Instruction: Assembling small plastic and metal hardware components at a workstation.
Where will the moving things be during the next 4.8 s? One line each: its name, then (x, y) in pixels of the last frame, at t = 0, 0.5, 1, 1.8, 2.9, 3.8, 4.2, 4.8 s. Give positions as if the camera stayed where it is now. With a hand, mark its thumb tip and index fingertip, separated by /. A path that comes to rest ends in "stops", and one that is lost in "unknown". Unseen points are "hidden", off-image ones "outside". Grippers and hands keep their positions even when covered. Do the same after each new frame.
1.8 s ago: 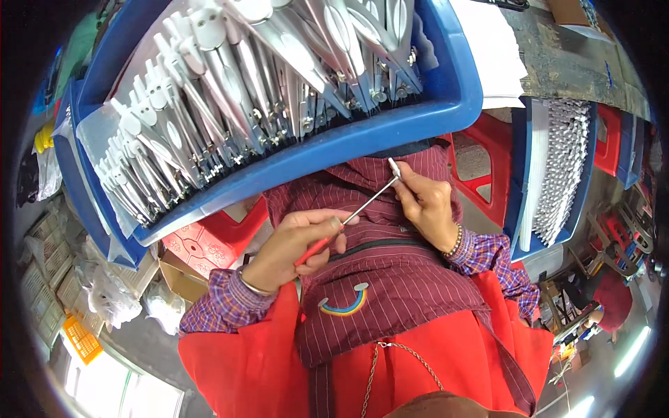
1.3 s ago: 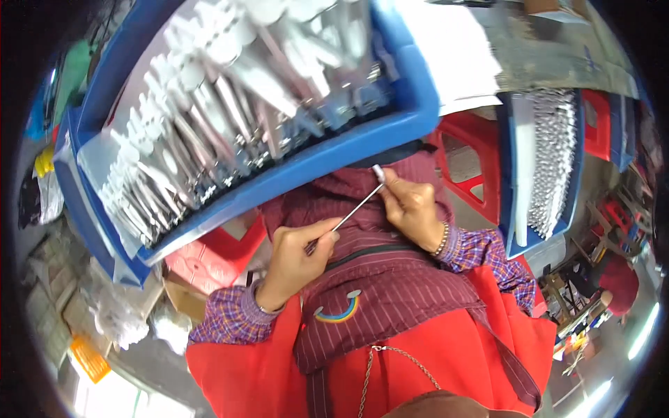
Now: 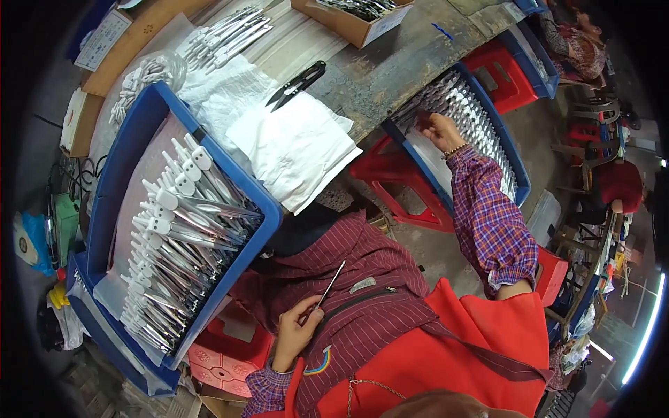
red-handled screwdriver: (320, 302) (324, 299) (330, 284) (375, 252) hidden hidden hidden hidden
left hand: (320, 313)/(319, 298) (325, 309)/(325, 296) (343, 282)/(338, 268) (368, 257)/(368, 250) (371, 256)/(368, 237) (347, 252)/(347, 244) (375, 268)/(381, 261) (368, 259)/(374, 247)
right hand: (420, 115)/(417, 115) (424, 110)/(421, 110) (451, 133)/(431, 128) unknown

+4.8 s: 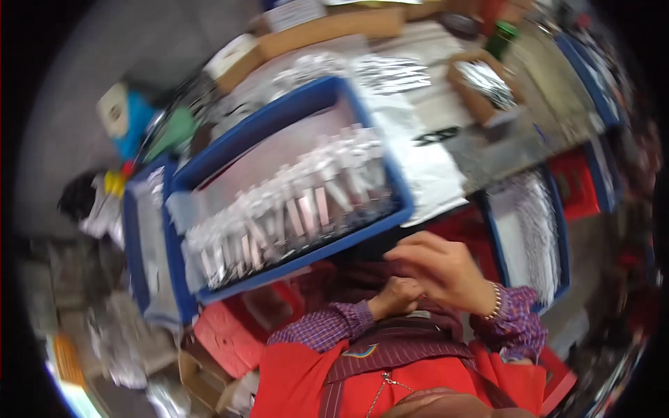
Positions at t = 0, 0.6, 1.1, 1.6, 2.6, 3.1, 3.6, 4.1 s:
red-handled screwdriver: hidden (435, 295) (394, 282) (356, 268) (365, 283) (364, 288) (364, 287) (363, 280)
silver drawing compass with white head: hidden (356, 170) (376, 153) (422, 234) (406, 257) (403, 257) stops
left hand: (418, 296)/(427, 287) (424, 294)/(432, 286) (423, 295)/(427, 290) (355, 274)/(357, 266) (362, 295)/(364, 279) (361, 295)/(367, 283) (360, 291)/(367, 285) (359, 286)/(365, 276)
right hand: (412, 272)/(394, 256) (345, 174)/(361, 152) (365, 158)/(379, 156) (419, 235)/(414, 240) (402, 258)/(397, 254) stops

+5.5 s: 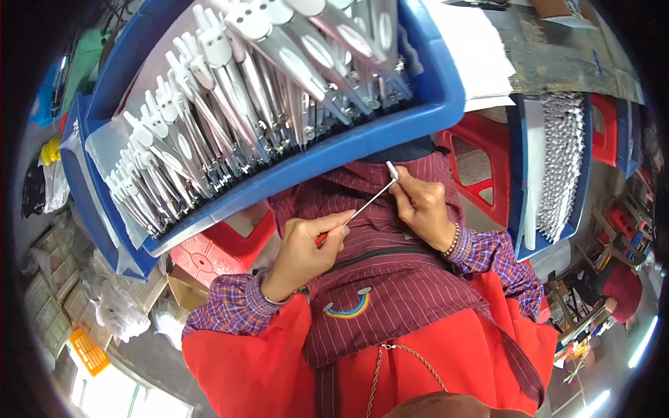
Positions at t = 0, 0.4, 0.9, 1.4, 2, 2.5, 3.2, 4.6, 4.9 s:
red-handled screwdriver: (348, 222) (338, 217) (345, 217) (350, 219) (357, 216) (360, 216) hidden (408, 256) (422, 232)
silver drawing compass with white head: (396, 180) (393, 180) (520, 165) (519, 125) (522, 121) (525, 116) hidden hidden hidden
silver drawing compass with white head: hidden hidden hidden hidden hidden hidden (400, 30) (397, 27) (411, 17)
left hand: (341, 228)/(351, 213) (332, 225)/(345, 208) (341, 227)/(349, 206) (346, 231)/(352, 211) (353, 228)/(358, 209) (357, 227)/(362, 209) (493, 343)/(509, 335) (428, 293)/(459, 279) (416, 235)/(441, 222)
right hand: (395, 185)/(392, 170) (390, 185)/(385, 168) (526, 150)/(515, 138) (527, 112)/(526, 111) (527, 113)/(525, 113) (529, 114)/(525, 118) (545, 102)/(539, 105) (315, 17)/outside outside

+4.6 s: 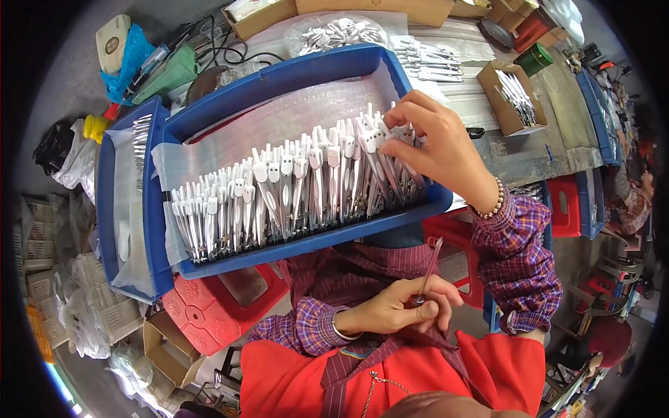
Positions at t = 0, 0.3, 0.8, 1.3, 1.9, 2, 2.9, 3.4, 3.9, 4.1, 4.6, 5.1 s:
red-handled screwdriver: (423, 289) (427, 286) (382, 276) (366, 287) (370, 288) (369, 289) (364, 292) (365, 292) (367, 283) (363, 290) stops
silver drawing compass with white head: (411, 149) (422, 143) (454, 258) (412, 273) (407, 271) (405, 271) (397, 277) (394, 279) (392, 278) (390, 279) (394, 281) (394, 269)
left hand: (439, 309)/(456, 304) (422, 289)/(439, 277) (376, 290)/(381, 272) (361, 302)/(363, 283) (365, 303)/(369, 286) unknown
right hand: (390, 145)/(397, 124) (430, 135)/(432, 130) (456, 237)/(452, 236) (416, 266)/(408, 259) (409, 266)/(402, 262) (408, 266)/(401, 261) (404, 269)/(401, 260) (402, 270)/(400, 262) (399, 269)/(401, 268) (399, 270)/(399, 266) (398, 269)/(400, 267) (401, 265)/(398, 261)

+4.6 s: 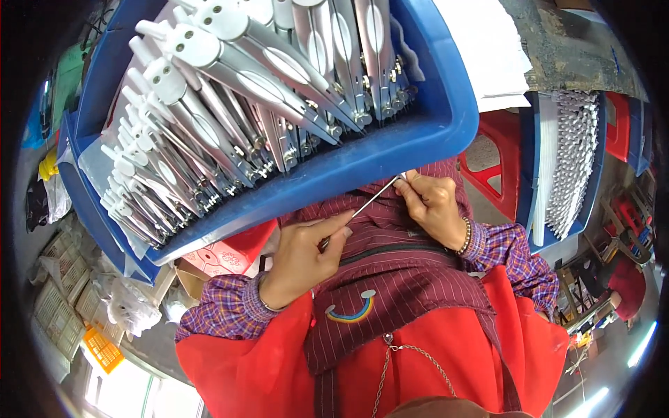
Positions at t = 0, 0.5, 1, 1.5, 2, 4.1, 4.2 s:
red-handled screwdriver: (351, 216) (347, 225) (345, 225) (346, 230) (347, 225) (374, 214) (372, 214)
silver drawing compass with white head: (406, 180) (405, 175) (404, 175) (401, 178) (400, 178) (547, 117) (546, 110)
left hand: (341, 231)/(347, 212) (342, 235)/(347, 214) (345, 234)/(348, 214) (338, 229)/(359, 223) (344, 232)/(351, 217) (371, 230)/(374, 211) (373, 229)/(374, 210)
right hand: (399, 184)/(401, 181) (402, 179)/(398, 172) (402, 181)/(399, 172) (399, 186)/(399, 178) (398, 185)/(400, 180) (544, 109)/(540, 111) (551, 108)/(541, 109)

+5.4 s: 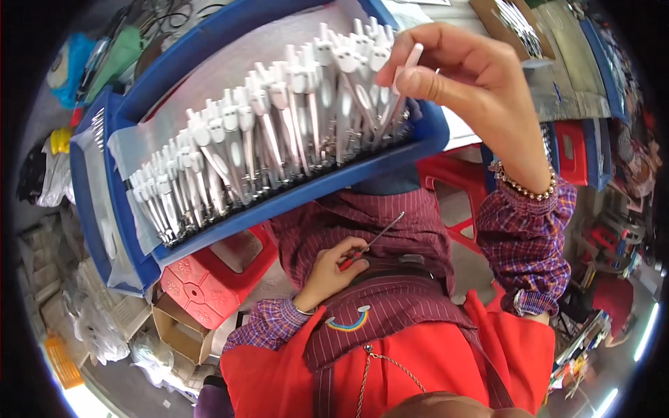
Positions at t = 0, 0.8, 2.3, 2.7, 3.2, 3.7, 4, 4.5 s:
red-handled screwdriver: (368, 246) (356, 253) (356, 252) (356, 255) (359, 257) (362, 251) (361, 248) (358, 244)
silver drawing compass with white head: (398, 94) (404, 219) (398, 218) (400, 218) (400, 219) (395, 219) (394, 217) (416, 211)
left hand: (366, 264)/(365, 246) (353, 270)/(355, 251) (352, 260)/(358, 246) (350, 264)/(357, 251) (356, 260)/(367, 250) (359, 262)/(361, 247) (357, 263)/(360, 247) (352, 257)/(357, 238)
right hand: (402, 79)/(395, 63) (401, 221)/(394, 208) (395, 221)/(396, 205) (397, 222)/(396, 205) (396, 223)/(396, 208) (396, 223)/(393, 207) (395, 223)/(392, 206) (412, 212)/(407, 191)

